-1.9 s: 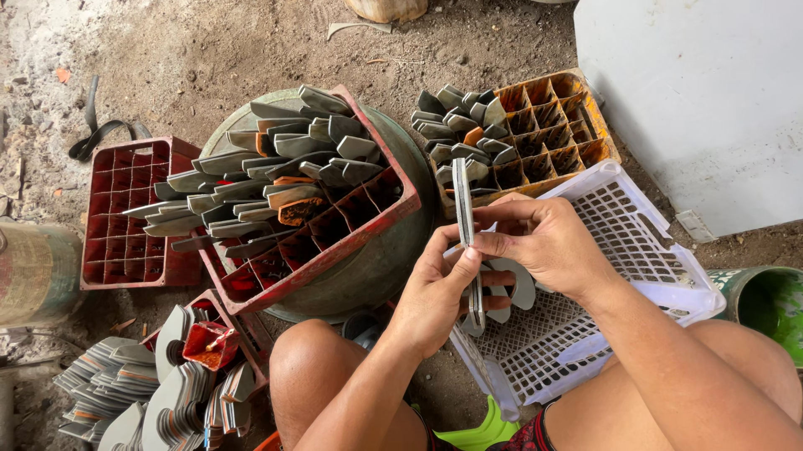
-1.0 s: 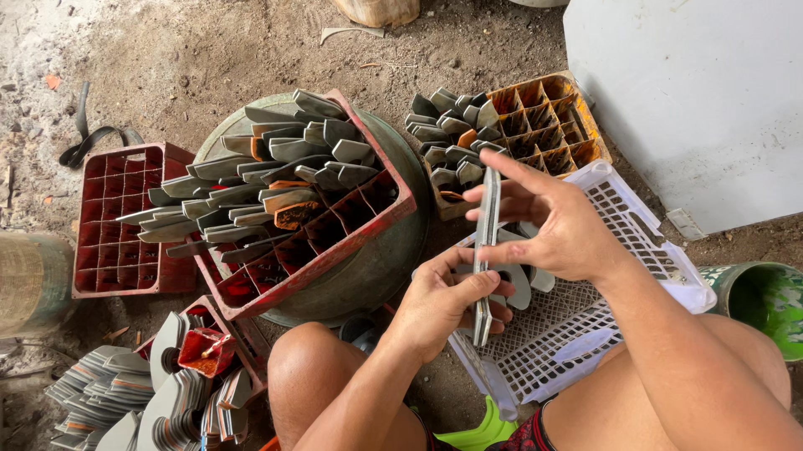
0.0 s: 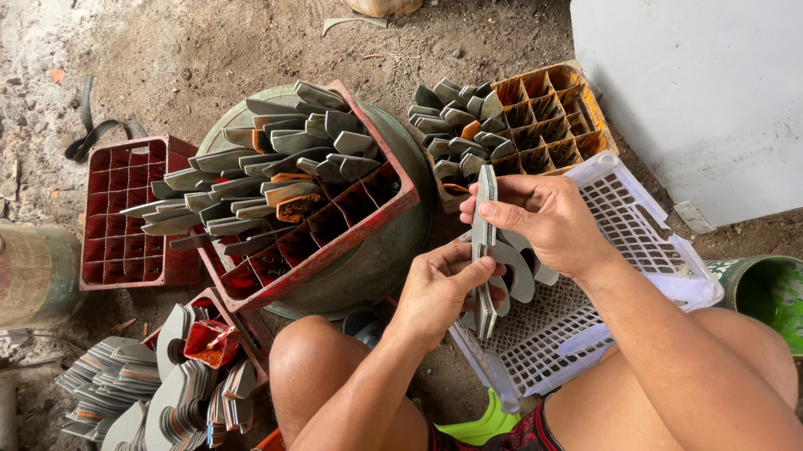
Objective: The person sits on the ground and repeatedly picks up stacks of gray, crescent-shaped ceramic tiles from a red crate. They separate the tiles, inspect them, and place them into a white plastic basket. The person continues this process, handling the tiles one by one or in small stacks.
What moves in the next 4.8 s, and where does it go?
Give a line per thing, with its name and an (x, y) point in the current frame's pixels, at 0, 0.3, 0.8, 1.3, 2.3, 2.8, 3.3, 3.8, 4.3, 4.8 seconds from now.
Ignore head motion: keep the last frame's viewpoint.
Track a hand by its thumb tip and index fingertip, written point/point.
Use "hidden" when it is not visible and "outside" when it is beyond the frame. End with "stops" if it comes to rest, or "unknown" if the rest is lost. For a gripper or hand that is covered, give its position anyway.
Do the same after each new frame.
stack of light gray crescent tiles: (484, 248) (485, 245) (494, 235) (490, 232) (511, 228) (514, 220) (531, 240) (525, 226) (521, 231) (466, 183)
left hand: (491, 258)/(496, 256) (489, 257)/(496, 255) (499, 264)/(496, 240) (449, 225)/(483, 271) (451, 217)/(507, 266) (471, 235)/(502, 264) (535, 274)/(513, 278) (527, 279)/(506, 251) (513, 284)/(506, 259) (491, 250)/(456, 204)
right hand: (485, 205)/(473, 193) (488, 203)/(475, 192) (501, 204)/(486, 180) (529, 213)/(491, 189) (587, 116)/(532, 185) (581, 122)/(527, 177) (585, 121)/(551, 193) (569, 117)/(518, 168) (549, 119)/(523, 177) (474, 224)/(485, 207)

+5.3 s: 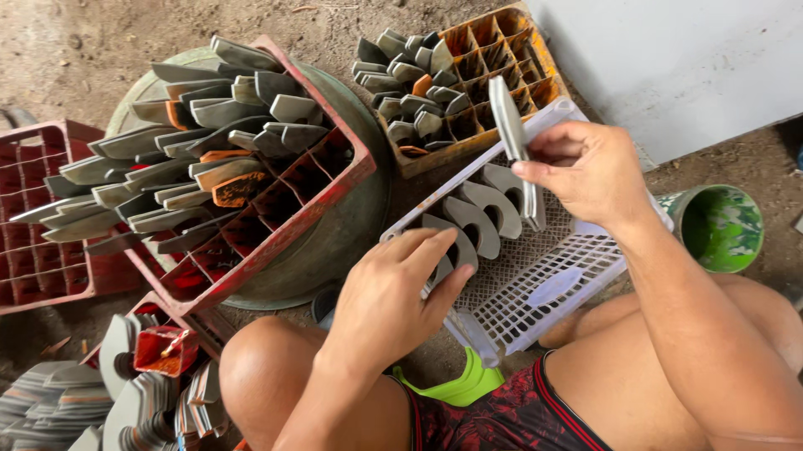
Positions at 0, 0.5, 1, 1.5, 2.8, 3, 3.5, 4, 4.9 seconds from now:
stack of light gray crescent tiles: (518, 150) (517, 184) (511, 184) (514, 186) hidden hidden hidden hidden hidden
left hand: (469, 273)/(452, 234) (438, 282)/(426, 256) (436, 284)/(423, 256) (435, 285)/(420, 261) (211, 289)/(208, 290) (211, 287)/(211, 291) (164, 259)/(156, 264) (170, 245)/(173, 257) (170, 236)/(153, 245)
right hand: (521, 172)/(530, 153) (527, 192)/(538, 175) (522, 192)/(532, 175) (526, 196)/(536, 179) (230, 223)/(240, 216) (223, 233)/(230, 222) (178, 227)/(171, 219) (193, 224)/(188, 218) (304, 145)/(291, 123)

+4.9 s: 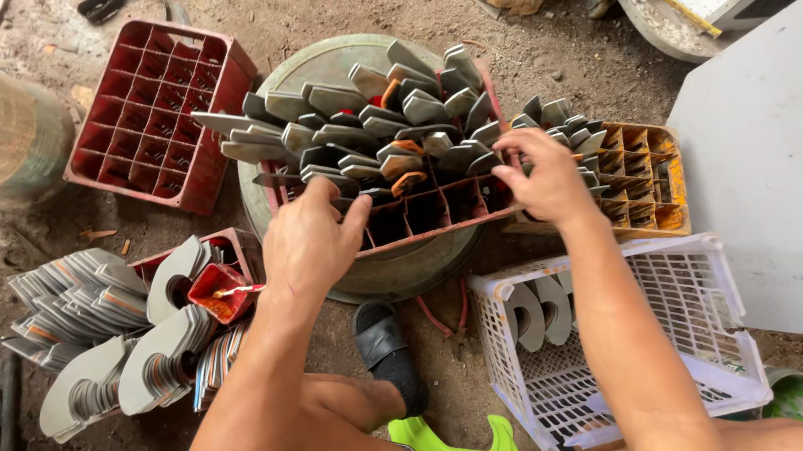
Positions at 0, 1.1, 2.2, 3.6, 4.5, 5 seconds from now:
small stack of dark gray crescent tiles: (484, 163) (503, 151) (452, 170) (740, 303) (750, 304) (741, 306)
left hand: (366, 201)/(333, 197) (459, 213)/(429, 199) (462, 230)/(428, 224) (733, 374)/(733, 314) (722, 368)/(725, 309) (728, 373)/(723, 312)
right hand: (500, 172)/(502, 148) (523, 149)/(509, 135) (476, 164)/(451, 166) outside outside/(789, 251) (801, 332)/(762, 251)

